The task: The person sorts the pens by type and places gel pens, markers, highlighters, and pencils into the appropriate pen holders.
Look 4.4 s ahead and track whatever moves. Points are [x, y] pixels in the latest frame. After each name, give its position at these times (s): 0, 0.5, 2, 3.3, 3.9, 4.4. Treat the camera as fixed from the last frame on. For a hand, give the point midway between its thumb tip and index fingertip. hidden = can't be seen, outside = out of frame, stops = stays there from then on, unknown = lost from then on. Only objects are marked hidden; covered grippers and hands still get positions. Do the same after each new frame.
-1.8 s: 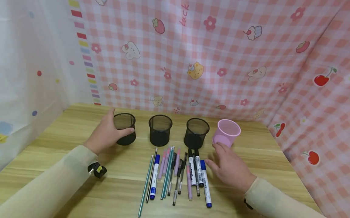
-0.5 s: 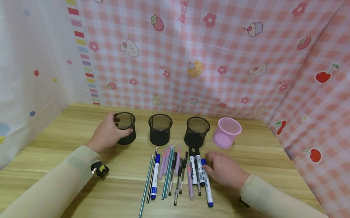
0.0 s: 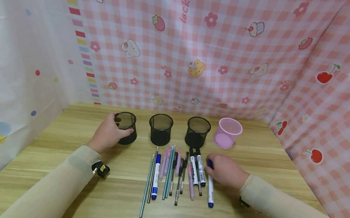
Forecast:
blue-capped white marker: [211, 183] [213, 182] [193, 146] [146, 114] [139, 117] [135, 120]
right hand: [203, 164] [205, 162] [196, 128] [158, 106] [148, 110] [144, 113]

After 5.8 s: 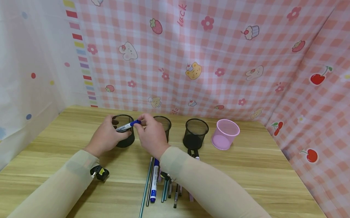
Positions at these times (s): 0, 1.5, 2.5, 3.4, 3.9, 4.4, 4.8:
right hand: [137, 122] [153, 119] [192, 148] [195, 155] [196, 154] stops

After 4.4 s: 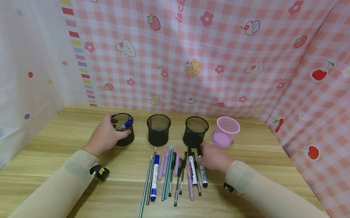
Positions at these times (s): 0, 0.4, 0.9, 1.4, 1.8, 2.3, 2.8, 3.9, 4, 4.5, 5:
black-capped white marker: [202, 169] [202, 169] [204, 171] [204, 167] [201, 163] [194, 157] [182, 138] [155, 119] [153, 118] [143, 119] [138, 120]
right hand: [197, 152] [197, 151] [197, 152] [196, 149] [194, 144] [191, 138] [186, 125] [165, 111] [163, 111] [154, 112] [150, 114]

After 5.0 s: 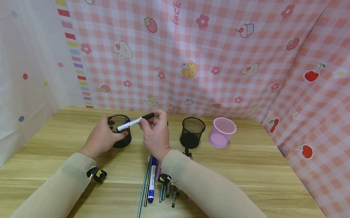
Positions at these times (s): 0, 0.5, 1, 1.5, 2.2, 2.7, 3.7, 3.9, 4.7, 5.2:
black-capped white marker: [135, 122] [133, 122] [128, 125] [121, 128] stops
right hand: [147, 115] [145, 117] [141, 119] [139, 121] [155, 117] [178, 120] [185, 150] [185, 151] [186, 153] [186, 153]

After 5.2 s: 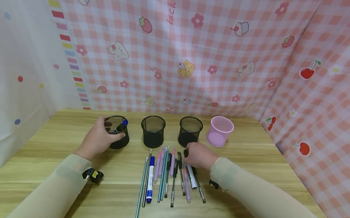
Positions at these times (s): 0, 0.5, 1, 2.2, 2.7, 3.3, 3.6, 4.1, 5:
black-capped white marker with bold lettering: [190, 170] [190, 171] [191, 171] [190, 165] [182, 151] [171, 135] [166, 127] [153, 119] [135, 117]
right hand: [184, 153] [182, 153] [181, 154] [180, 143] [180, 133] [177, 122] [175, 116] [165, 111] [148, 110]

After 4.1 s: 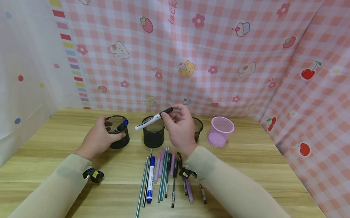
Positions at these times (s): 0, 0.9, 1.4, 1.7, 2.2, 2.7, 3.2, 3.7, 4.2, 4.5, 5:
black-capped white marker with bold lettering: [154, 119] [135, 117] [139, 115] [139, 115] [134, 117] [131, 121] [126, 124] [123, 126] [122, 126] stops
right hand: [166, 111] [148, 110] [150, 109] [151, 108] [147, 110] [141, 115] [137, 118] [134, 120] [133, 122] [134, 122] [137, 120]

